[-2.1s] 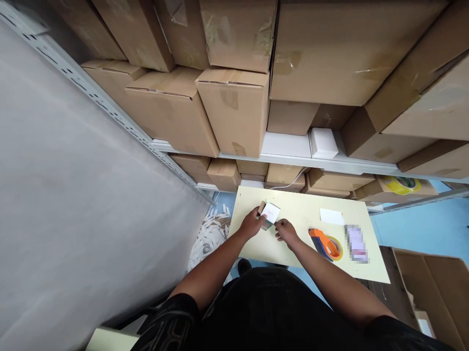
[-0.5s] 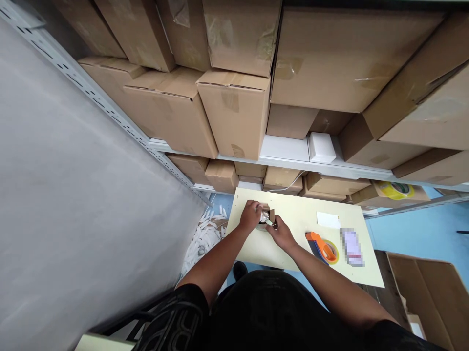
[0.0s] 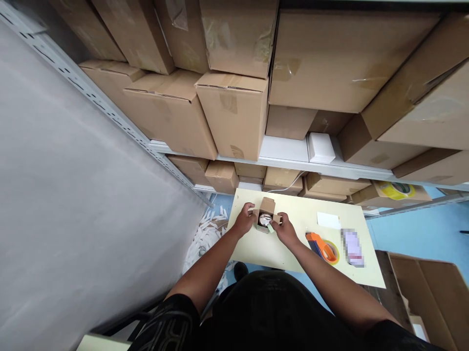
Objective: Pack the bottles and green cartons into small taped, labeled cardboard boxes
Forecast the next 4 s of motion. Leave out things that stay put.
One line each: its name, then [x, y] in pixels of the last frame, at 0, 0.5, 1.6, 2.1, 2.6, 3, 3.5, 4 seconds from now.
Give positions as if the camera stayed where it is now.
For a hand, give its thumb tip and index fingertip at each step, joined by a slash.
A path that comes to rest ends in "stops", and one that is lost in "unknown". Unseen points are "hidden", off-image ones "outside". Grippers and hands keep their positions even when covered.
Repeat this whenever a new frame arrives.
green carton with white top: [265, 218] [265, 221] [266, 223] [269, 225] [269, 222] [263, 194] stops
pale green bottle: [265, 220] [265, 222] [266, 220] [278, 214] [280, 213] [273, 212] [274, 226] [257, 235]
left hand: [255, 214]/[257, 206] [261, 230]/[264, 211] [263, 236]/[265, 216] [265, 237]/[264, 214] [269, 236]/[264, 209] [270, 229]/[269, 208] [273, 250]/[271, 218] [257, 259]/[261, 224]
right hand: [272, 221]/[275, 215] [266, 226]/[270, 224] [266, 223]/[271, 216] [288, 212]/[299, 212] [292, 207]/[304, 208] [297, 186]/[291, 195] [279, 213]/[280, 196] [265, 221]/[266, 200]

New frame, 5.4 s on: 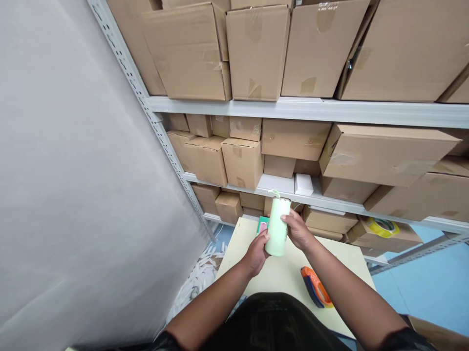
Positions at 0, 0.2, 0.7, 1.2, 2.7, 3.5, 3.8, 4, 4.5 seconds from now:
pale green bottle: [278, 226] [274, 224] [263, 221] [265, 222] [268, 231] [254, 240] [262, 243] [278, 240] [304, 244]
left hand: [271, 235]/[276, 228] [275, 239]/[271, 226] [259, 235]/[261, 222] [260, 238]/[265, 225] [266, 246]/[268, 228] [255, 252]/[259, 236] [260, 257]/[265, 244] [264, 232]/[263, 232] [269, 227]/[261, 215]
right hand: [280, 215]/[276, 210] [274, 214]/[276, 206] [263, 213]/[266, 204] [266, 212]/[268, 203] [265, 223]/[271, 211] [252, 223]/[263, 212] [260, 233]/[268, 226] [277, 233]/[286, 228] [302, 238]/[309, 234]

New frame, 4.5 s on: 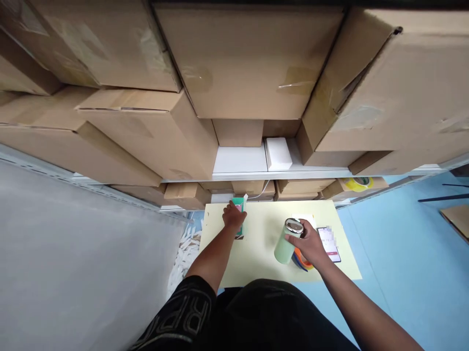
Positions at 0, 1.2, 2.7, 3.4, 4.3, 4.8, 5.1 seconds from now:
green carton with white top: [239, 214] [232, 249] [232, 250] [238, 244] [232, 239] [227, 241] [226, 242]
pale green bottle: [288, 241] [234, 247] [237, 246] [240, 239] hidden hidden hidden
left hand: [244, 213]/[231, 201] [234, 254]/[232, 235] [237, 254]/[234, 237] [233, 254]/[231, 232] [240, 250]/[227, 233] [224, 239]/[223, 231] [221, 230]/[218, 219]
right hand: [286, 235]/[292, 223] [235, 253]/[243, 231] [236, 250]/[238, 234] [257, 253]/[257, 243] [242, 249]/[244, 236] [236, 246]/[233, 240] [234, 249]/[232, 241]

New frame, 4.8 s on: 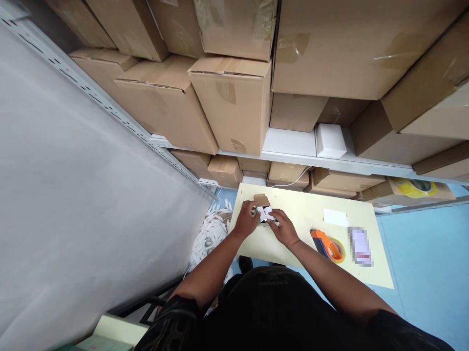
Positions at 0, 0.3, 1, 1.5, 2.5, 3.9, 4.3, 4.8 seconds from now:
green carton with white top: [263, 213] [262, 214] [263, 216] [264, 217] [257, 210] [255, 190] stops
left hand: [259, 212]/[258, 204] [258, 203]/[255, 192] [263, 222]/[265, 215] [260, 224]/[264, 220] [258, 224]/[254, 209] [233, 251]/[233, 244] [239, 297]/[237, 288] outside
right hand: [269, 220]/[267, 214] [267, 222]/[266, 215] [267, 222]/[270, 218] [270, 224]/[267, 218] [265, 228]/[262, 212] [274, 229]/[274, 226] [265, 244]/[264, 241] [229, 332]/[229, 318]

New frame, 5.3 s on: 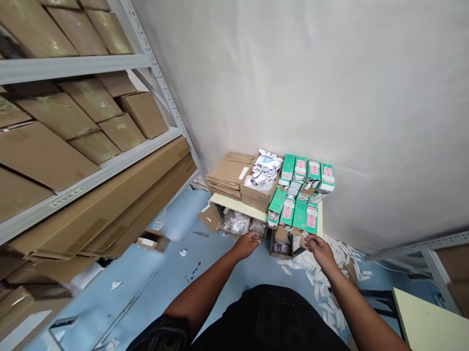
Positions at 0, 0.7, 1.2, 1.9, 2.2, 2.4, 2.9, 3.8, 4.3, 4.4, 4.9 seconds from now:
small brown cardboard box: [232, 169] [232, 169] [229, 166] [226, 161] [225, 149] [236, 149] [289, 182] [468, 328] outside outside outside
left hand: [259, 242]/[260, 237] [218, 193]/[217, 191] [212, 176]/[212, 173] [210, 161]/[214, 163] [199, 151]/[206, 153] [207, 153]/[214, 155] [261, 173]/[262, 171] [442, 281]/[443, 279] outside outside outside
right hand: [307, 240]/[305, 238] [252, 175]/[251, 176] [228, 178]/[228, 176] [232, 170]/[233, 169] [236, 155]/[240, 156] [242, 152]/[245, 154] [302, 194]/[303, 195] outside outside outside outside

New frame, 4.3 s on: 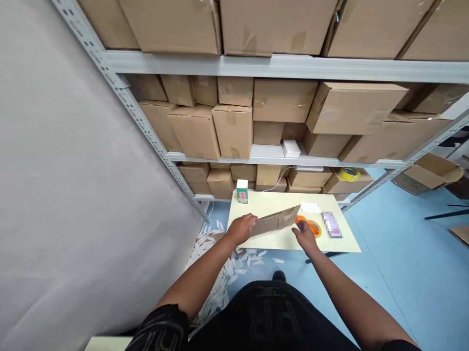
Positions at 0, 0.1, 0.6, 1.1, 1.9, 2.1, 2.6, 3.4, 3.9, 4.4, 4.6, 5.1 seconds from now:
small brown cardboard box: [275, 221] [283, 218] [279, 208] [270, 208] [272, 209] [271, 210] [271, 210] [272, 207] [272, 209] [268, 213] stops
orange and blue tape dispenser: [309, 227] [309, 227] [309, 227] [309, 227] [309, 227] [309, 227] [309, 227] [306, 226] [308, 220] [284, 205] [276, 209] [270, 209]
left hand: [252, 225]/[259, 223] [260, 222]/[266, 221] [257, 206]/[246, 199] [257, 216]/[251, 203] [257, 214]/[256, 212] [257, 213]/[254, 205] [259, 213]/[260, 210] [261, 209]/[261, 208] [260, 209]/[261, 210] [261, 210]/[261, 209] [259, 207]/[262, 209] [257, 194]/[259, 203]
right hand: [293, 227]/[296, 222] [297, 220]/[300, 213] [298, 209]/[297, 208] [287, 206]/[287, 201] [286, 207]/[284, 205] [285, 210]/[285, 206] [283, 215]/[285, 206] [302, 224]/[307, 224] [309, 217]/[311, 215] [284, 194]/[288, 198] [275, 198]/[279, 203] [268, 202]/[273, 204]

